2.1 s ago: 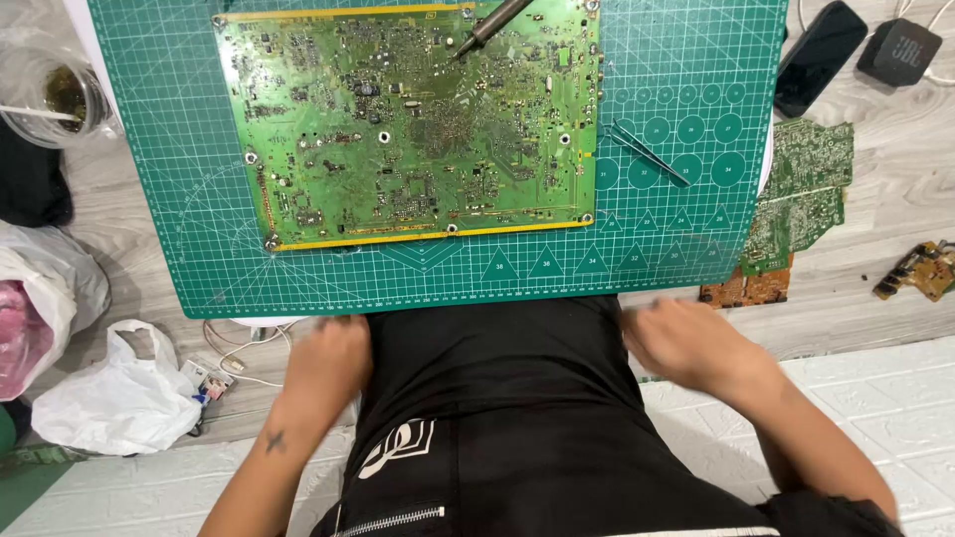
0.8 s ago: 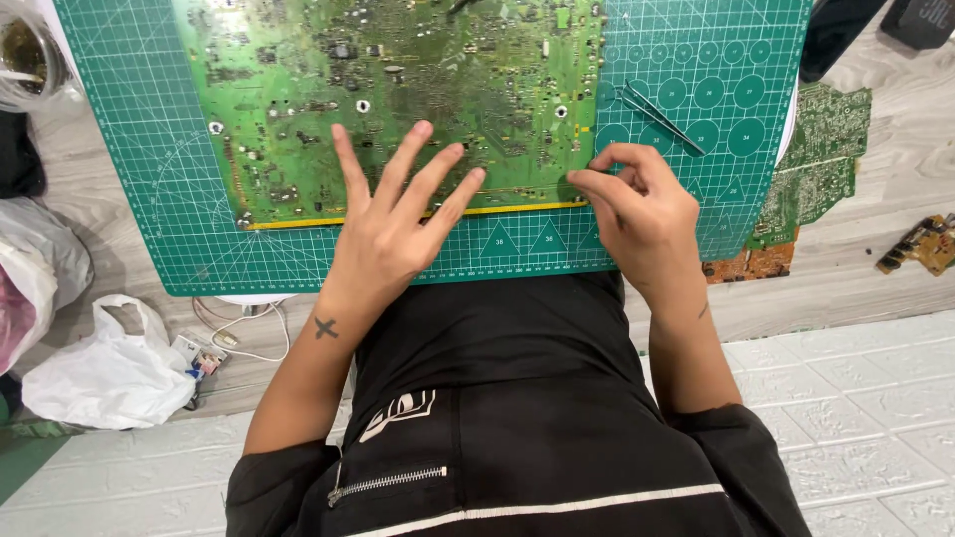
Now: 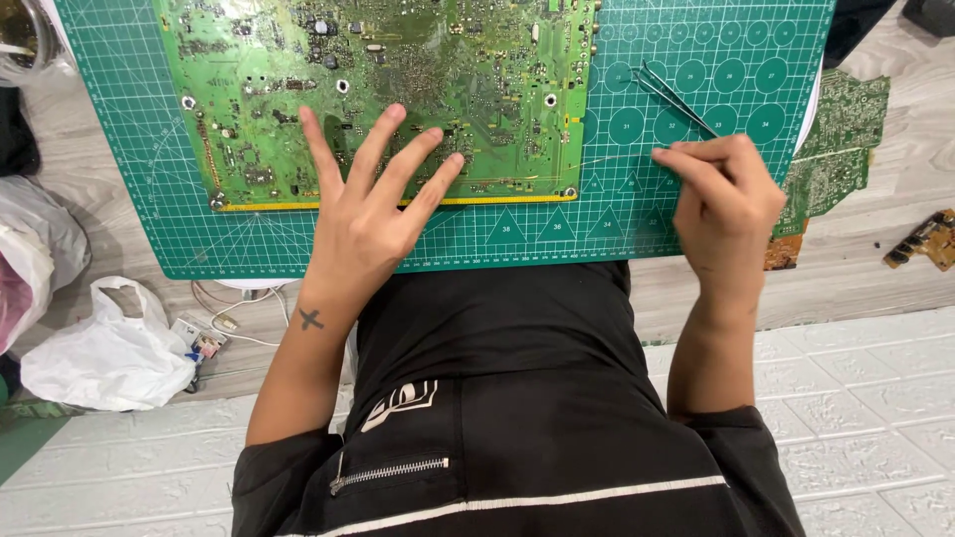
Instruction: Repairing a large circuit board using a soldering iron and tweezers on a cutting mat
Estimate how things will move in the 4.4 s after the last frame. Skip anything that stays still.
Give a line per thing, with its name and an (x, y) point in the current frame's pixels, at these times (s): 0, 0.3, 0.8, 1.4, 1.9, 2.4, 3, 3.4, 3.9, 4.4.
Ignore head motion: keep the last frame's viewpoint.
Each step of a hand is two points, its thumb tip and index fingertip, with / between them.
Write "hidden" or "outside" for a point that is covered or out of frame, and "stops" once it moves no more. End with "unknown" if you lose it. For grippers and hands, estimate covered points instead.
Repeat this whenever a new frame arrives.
thin solder wire: (619, 157) (610, 161) (603, 170) (562, 172) (536, 175) (499, 179) (636, 185) (625, 186) (632, 179) (537, 176)
left hand: (431, 182)/(459, 154) (439, 192)/(443, 159) (412, 203)/(388, 164) (480, 179)/(471, 175) (472, 176)/(456, 173) (417, 181)/(406, 180) (421, 182)/(410, 180) (422, 181)/(411, 180) (426, 203)/(419, 186) (438, 202)/(426, 182)
right hand: (680, 152)/(660, 149) (664, 165)/(643, 152) (652, 172)/(637, 161) (624, 176)/(604, 168) (592, 178)/(582, 170) (542, 186)/(528, 173) (475, 196)/(463, 174) (454, 186)/(446, 172) (468, 195)/(459, 174) (568, 184)/(566, 162)

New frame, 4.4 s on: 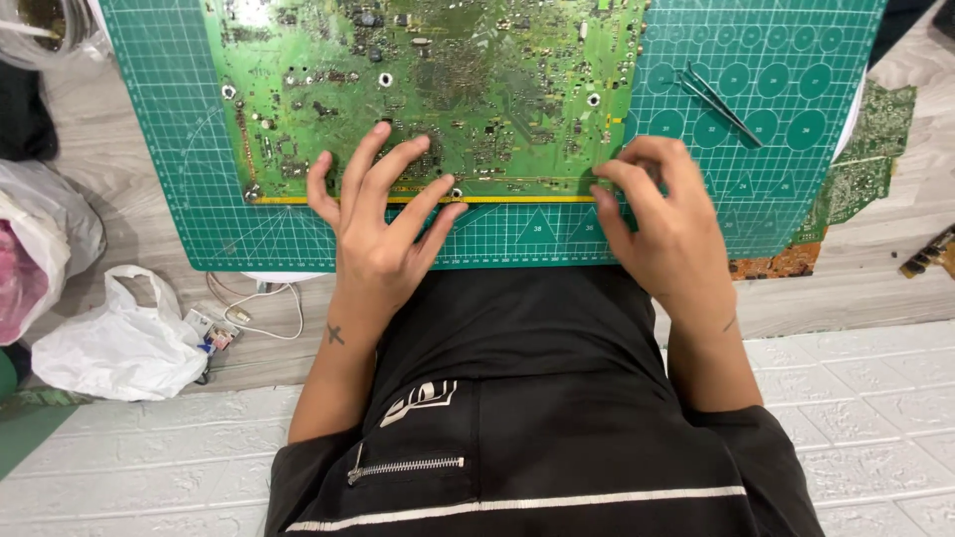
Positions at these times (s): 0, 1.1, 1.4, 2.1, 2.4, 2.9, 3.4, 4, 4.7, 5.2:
curved metal tweezers: (722, 107) (722, 107) (722, 107) (722, 107) (722, 107) (722, 107) (722, 107) (745, 139) (577, 173) (573, 174)
thin solder wire: (567, 179) (571, 177) (570, 177) (580, 177) (593, 175) (630, 186) stops
left hand: (464, 201)/(453, 181) (455, 191)/(450, 174) (452, 195)/(455, 175) (453, 197)/(460, 176) (455, 192)/(453, 162) (521, 194)/(525, 169) (523, 196)/(525, 179) (511, 193)/(516, 174) stops
right hand: (598, 188)/(598, 167) (625, 175)/(612, 175) (616, 176)/(610, 175) (629, 177)/(619, 175) (645, 179)/(636, 170) (645, 207)/(653, 190) (725, 127)/(741, 92) (736, 137)/(761, 129) (554, 176)/(561, 161) (550, 176)/(559, 163)

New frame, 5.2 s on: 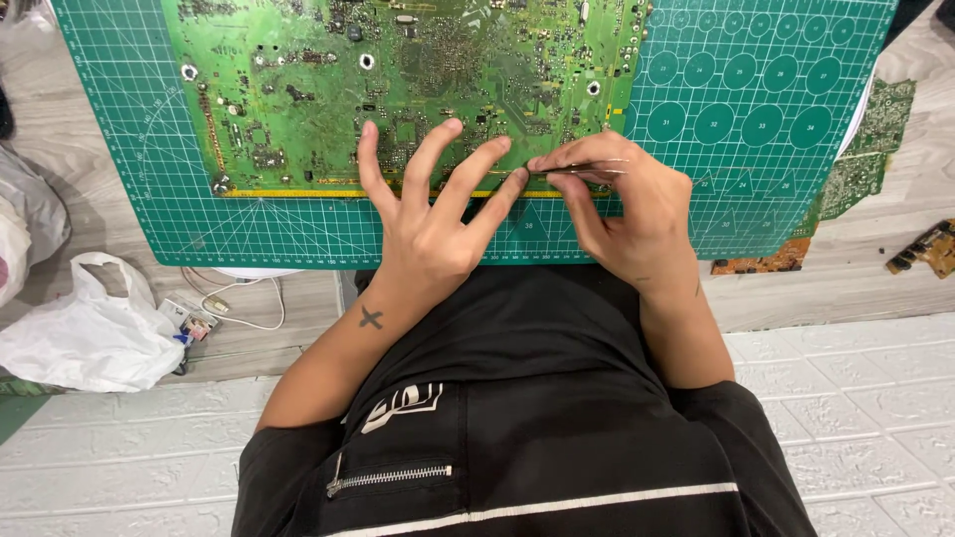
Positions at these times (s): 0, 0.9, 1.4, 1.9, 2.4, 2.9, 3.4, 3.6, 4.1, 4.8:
curved metal tweezers: (576, 170) (582, 171) (579, 174) (573, 190) (601, 177) (728, 135) (687, 137) (647, 155) (609, 173) (582, 185)
thin solder wire: (709, 176) (709, 176) (709, 176) (709, 176) hidden hidden hidden hidden hidden (575, 171)
left hand: (510, 184)/(520, 163) (511, 188)/(521, 163) (511, 186)/(520, 164) (508, 181)/(517, 162) (505, 192)/(519, 168) (519, 188)/(525, 168) (525, 164)/(525, 156) (521, 168)/(520, 158) (528, 156)/(516, 165) (513, 185)/(518, 164)
right hand: (551, 172)/(563, 159) (546, 171)/(569, 163) (546, 171)/(560, 164) (549, 177)/(553, 177) (554, 175)/(591, 163) (696, 159)/(784, 118) (667, 166)/(737, 137) (644, 172)/(666, 141) (617, 192)/(624, 159) (594, 190)/(596, 177)

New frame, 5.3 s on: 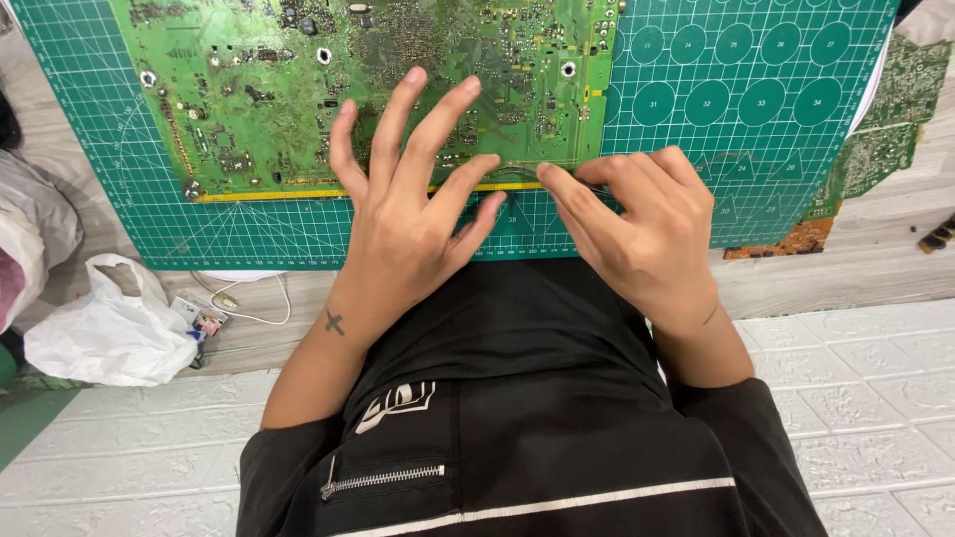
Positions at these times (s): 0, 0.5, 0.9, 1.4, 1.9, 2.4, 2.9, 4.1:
curved metal tweezers: (549, 176) (544, 175) (540, 172) (538, 168) (542, 172) (552, 174) (554, 183) (575, 163)
left hand: (502, 190)/(491, 164) (500, 172)/(486, 172) (493, 154)/(487, 152) (500, 165)/(487, 161) (489, 174)/(480, 169) (488, 163)/(481, 166) (499, 156)/(499, 157) (495, 173)/(497, 143)

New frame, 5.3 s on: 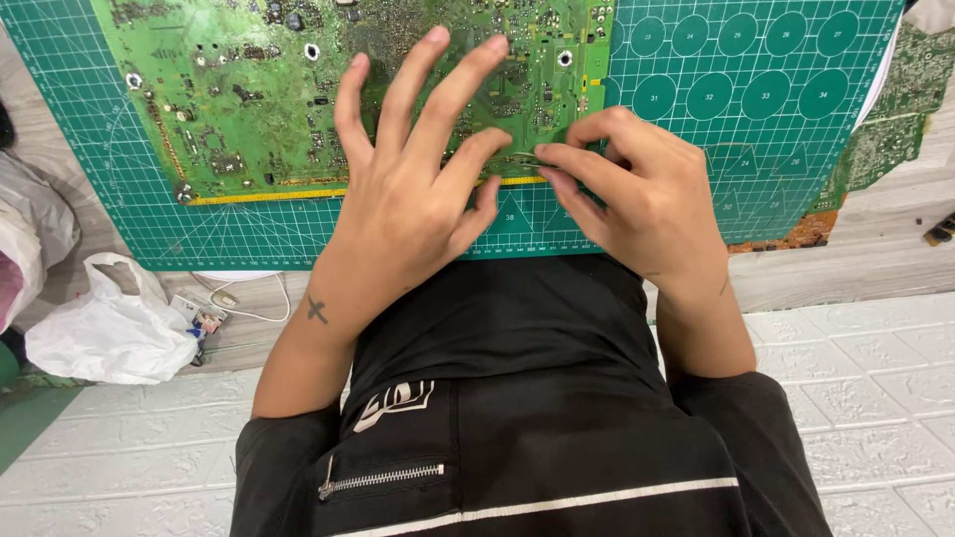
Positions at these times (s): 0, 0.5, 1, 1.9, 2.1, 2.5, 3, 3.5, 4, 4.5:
curved metal tweezers: (546, 158) (534, 158) (532, 157) (529, 157) (536, 155) (664, 170) (628, 202) (668, 157) (716, 147) (775, 127)
thin solder wire: hidden hidden hidden hidden hidden (573, 152) (581, 155) (583, 155) (608, 148) (621, 152)
left hand: (489, 173)/(494, 144) (498, 162)/(485, 154) (497, 147)/(489, 152) (493, 146)/(481, 154) (491, 159)/(488, 132) (513, 178)/(493, 142) stops
right hand: (550, 166)/(543, 150) (536, 166)/(532, 150) (537, 156)/(531, 149) (532, 156)/(527, 148) (539, 155)/(537, 144) (634, 149)/(647, 129) (614, 182)/(618, 174) (655, 140)/(654, 142) (690, 143)/(693, 136) (765, 128)/(763, 64)

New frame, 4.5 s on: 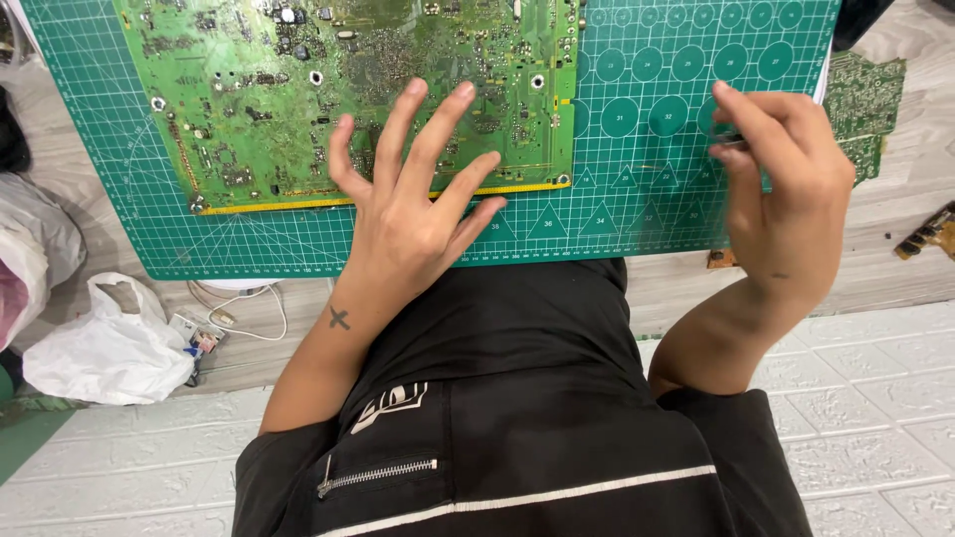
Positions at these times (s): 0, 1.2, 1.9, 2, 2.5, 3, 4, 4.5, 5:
large green circuit board: (361, 92) (361, 92) (361, 92) (361, 92) (361, 92) (361, 92) (382, 40) (386, 19) (397, 15)
curved metal tweezers: (731, 140) outside stops
thin solder wire: (597, 166) (604, 144) hidden hidden hidden hidden hidden hidden hidden
left hand: (504, 190)/(490, 160) (527, 187)/(541, 163) (526, 188)/(537, 162) (526, 188)/(539, 158) (529, 189)/(535, 140) (527, 188)/(541, 137) (510, 194)/(551, 152) (480, 221)/(485, 204) (356, 207)/(289, 151)
right hand: (725, 142)/(716, 86) (624, 142)/(631, 133) (570, 73)/(579, 59) (582, 71)/(591, 56) (619, 84)/(631, 68) (613, 82)/(628, 62) (676, 86)/(686, 63) outside unknown

